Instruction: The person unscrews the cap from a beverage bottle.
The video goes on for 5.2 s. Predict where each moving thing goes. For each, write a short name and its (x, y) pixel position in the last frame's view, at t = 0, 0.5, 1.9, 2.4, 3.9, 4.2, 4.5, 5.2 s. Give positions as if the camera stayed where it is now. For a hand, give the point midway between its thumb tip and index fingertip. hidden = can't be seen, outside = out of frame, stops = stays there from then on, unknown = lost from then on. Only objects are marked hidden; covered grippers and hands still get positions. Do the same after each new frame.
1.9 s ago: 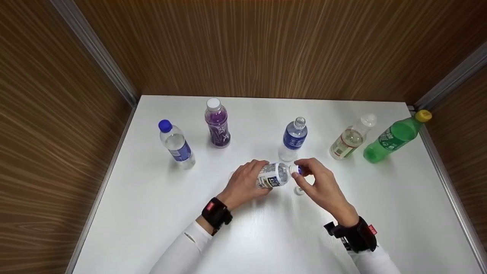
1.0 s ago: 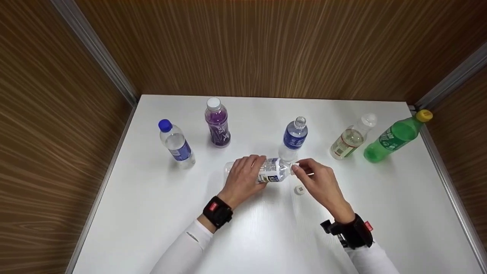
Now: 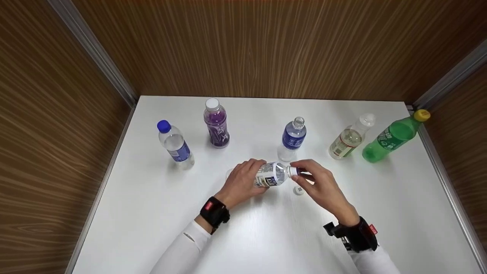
clear bottle with white and dark label: (262, 176) (261, 174) (260, 171) (258, 169) (254, 159) (251, 150) (253, 141) (263, 138)
small white cap with blue top: (294, 171) (295, 171) (309, 175) (314, 184) (312, 189) stops
left hand: (271, 174) (270, 172) (268, 169) (266, 166) (262, 153) (260, 143) (261, 135) (270, 134)
right hand: (295, 171) (297, 167) (309, 175) (315, 183) (314, 188) (318, 178) (324, 172) (324, 170)

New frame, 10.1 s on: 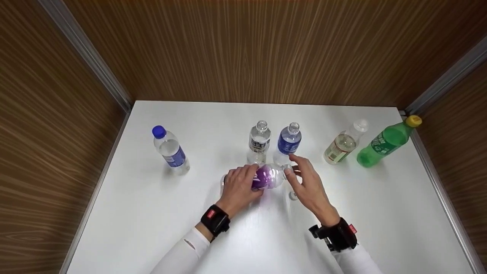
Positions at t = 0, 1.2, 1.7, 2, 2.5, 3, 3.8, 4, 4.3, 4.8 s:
purple-labeled bottle: (256, 178) (260, 184) (259, 190) (258, 189) (255, 179) (256, 181) (261, 184) (262, 181) (258, 179) (257, 179)
left hand: (265, 176) (271, 184) (272, 190) (271, 188) (265, 177) (266, 179) (272, 183) (271, 179) stops

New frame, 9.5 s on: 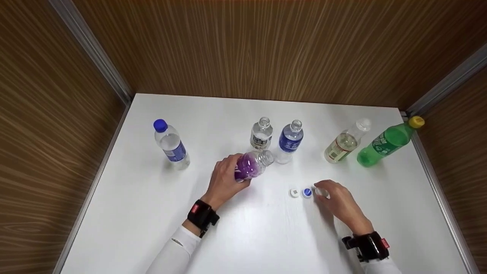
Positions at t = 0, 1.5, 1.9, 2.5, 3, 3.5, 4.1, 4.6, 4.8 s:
purple-labeled bottle: (246, 167) (238, 159) (233, 147) (226, 135) stops
left hand: (251, 166) (244, 157) (240, 145) (234, 130) (233, 130) (233, 132) (223, 131) stops
right hand: (321, 189) (321, 188) (334, 175) (329, 175) (327, 172) stops

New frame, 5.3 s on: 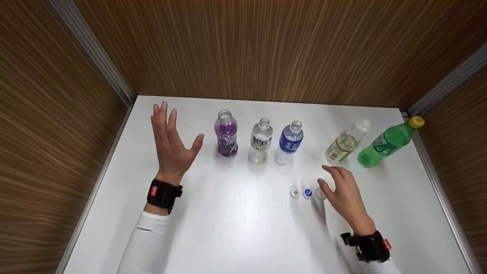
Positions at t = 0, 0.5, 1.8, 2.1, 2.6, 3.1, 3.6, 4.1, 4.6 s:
clear bottle with blue cap and blue label: (173, 147) (173, 147) (173, 146) (177, 149) (193, 156) (220, 167) (241, 175) (251, 181) (252, 183)
left hand: (194, 121) (165, 129) (181, 138) (186, 141) (201, 150) (226, 165) (246, 172) (257, 179) (259, 180)
right hand: (325, 172) (324, 172) (323, 174) (322, 175) (319, 175) (309, 173) (297, 171) (292, 167) (289, 170)

